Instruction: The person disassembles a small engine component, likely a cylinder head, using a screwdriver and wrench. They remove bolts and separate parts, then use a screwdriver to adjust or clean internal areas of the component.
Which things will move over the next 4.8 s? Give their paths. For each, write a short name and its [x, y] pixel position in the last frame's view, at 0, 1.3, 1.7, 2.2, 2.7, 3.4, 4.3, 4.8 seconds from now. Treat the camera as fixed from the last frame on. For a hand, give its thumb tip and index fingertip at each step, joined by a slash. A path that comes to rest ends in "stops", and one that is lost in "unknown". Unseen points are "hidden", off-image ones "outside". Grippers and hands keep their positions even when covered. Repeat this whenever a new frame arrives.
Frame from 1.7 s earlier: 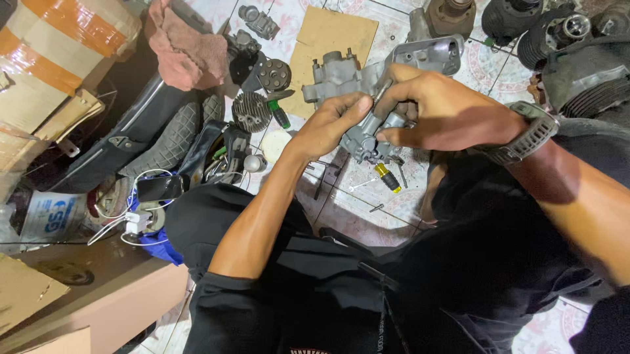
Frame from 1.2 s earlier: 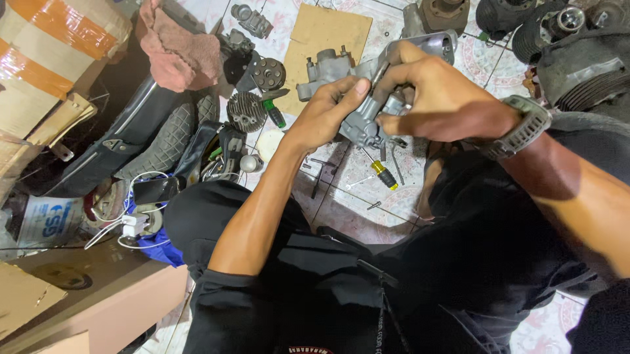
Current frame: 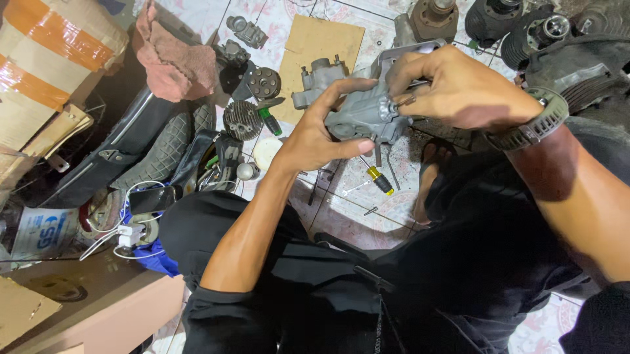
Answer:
grey metal carburetor: [366, 113] [406, 45] [403, 65] [399, 69] [394, 71] [400, 65] stops
left hand: [370, 144]/[370, 84] [415, 59]/[407, 4] [411, 90]/[404, 40] [407, 93]/[400, 45] [399, 85]/[395, 48] [397, 84]/[394, 44] [404, 79]/[401, 42] [404, 77]/[401, 41]
right hand: [396, 110]/[391, 105] [425, 42]/[425, 27] [417, 69]/[416, 56] [412, 72]/[412, 61] [405, 67]/[406, 62] [439, 46]/[433, 36] [422, 64]/[429, 70] [433, 61]/[431, 61]

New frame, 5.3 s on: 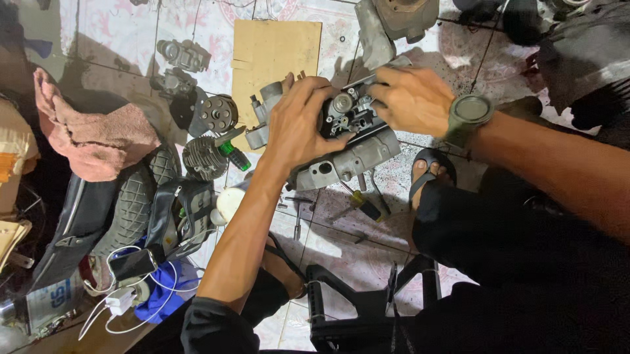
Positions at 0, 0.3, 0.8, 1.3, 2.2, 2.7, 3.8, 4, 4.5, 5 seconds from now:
left hand: [352, 134]/[333, 91] [336, 132]/[328, 93] [334, 135]/[326, 90] [335, 144]/[312, 101] [345, 149]/[306, 112] [346, 142]/[316, 109] [342, 138]/[316, 108] [339, 136]/[315, 108] [341, 134]/[319, 107] [215, 151]/[199, 131]
right hand: [373, 104]/[382, 99] [373, 105]/[366, 91] [364, 114]/[360, 107] [362, 116]/[357, 118] [354, 111]/[367, 98] [352, 116]/[363, 105] [352, 113]/[362, 103] [351, 111]/[370, 97] [351, 103]/[377, 113] [373, 79]/[380, 84]

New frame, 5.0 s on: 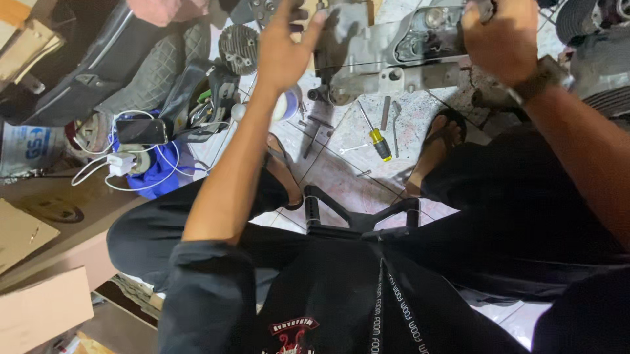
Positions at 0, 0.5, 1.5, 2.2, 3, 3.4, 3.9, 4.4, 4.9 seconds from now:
T-handle socket wrench: [314, 136] [314, 136] [314, 136] [314, 136] [314, 136] [314, 136] [315, 137] [334, 113] [488, 67]
long metal bolt: [363, 173] [363, 173] [363, 173] [341, 122] [301, 91] [296, 91] [273, 81] [288, 79] hidden
left hand: [322, 18]/outside [240, 90]/[243, 85] [308, 117]/[306, 118] [332, 127]/[330, 124] [302, 89]/[302, 73] [297, 81]/[295, 71] [280, 89]/[275, 78] [295, 86]/[297, 71] [385, 96]/[387, 74]
right hand: [473, 7]/[476, 14] [325, 129]/[320, 128] [370, 171]/[376, 172] [338, 125]/[341, 109] [419, 109]/[417, 106] [385, 125]/[379, 120] [317, 131]/[337, 124] [327, 120]/[329, 118] [464, 68]/[458, 56]

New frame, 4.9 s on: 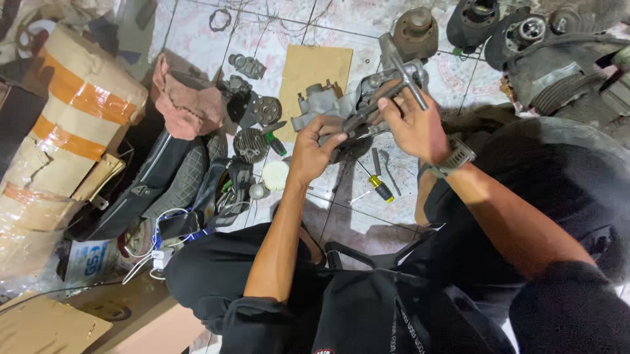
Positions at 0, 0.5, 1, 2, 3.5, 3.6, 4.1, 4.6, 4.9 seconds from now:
T-handle socket wrench: [392, 90] [429, 46] [400, 42] [391, 60] [383, 74] [382, 70] [373, 77] [372, 88] [376, 87]
left hand: [346, 134]/[342, 119] [380, 95]/[377, 81] [371, 100]/[374, 79] [365, 105]/[365, 95] [335, 97]/[338, 89] [338, 97]/[340, 90] [353, 101]/[358, 93] [369, 113]/[363, 102] [368, 112]/[366, 104]
right hand: [384, 97]/[377, 92] [403, 70]/[403, 62] [389, 78]/[391, 74] [380, 92]/[380, 87] [373, 102]/[380, 99] [371, 98]/[378, 94] [368, 100]/[368, 94] [362, 102]/[364, 99] [366, 102]/[370, 100]

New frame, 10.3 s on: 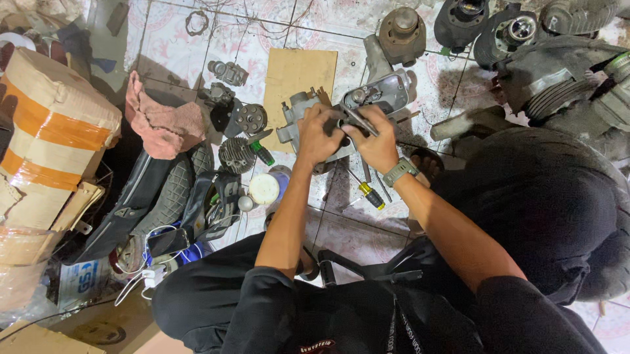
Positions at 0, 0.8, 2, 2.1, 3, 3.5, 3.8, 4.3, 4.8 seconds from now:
grey metal carburetor: [356, 102] [356, 102] [355, 104] [355, 105] [332, 104] [274, 175] [265, 199] [257, 227] [252, 236]
T-handle socket wrench: [357, 120] [360, 123] [357, 123] [356, 123] [343, 121] [296, 159] [319, 186] [312, 207] [304, 218]
left hand: [342, 131]/[342, 121] [342, 112]/[346, 98] [360, 106]/[354, 93] [360, 106]/[353, 93] [342, 93]/[322, 83] [282, 141]/[266, 140] [264, 160]/[248, 157] [250, 197]/[241, 200] [245, 210]/[236, 207]
right hand: [349, 122]/[350, 117] [346, 126]/[351, 117] [349, 125]/[351, 119] [345, 124]/[350, 118] [336, 132]/[338, 119] [300, 170]/[293, 161] [323, 173]/[326, 156] [280, 216]/[297, 187] [277, 223]/[288, 211]

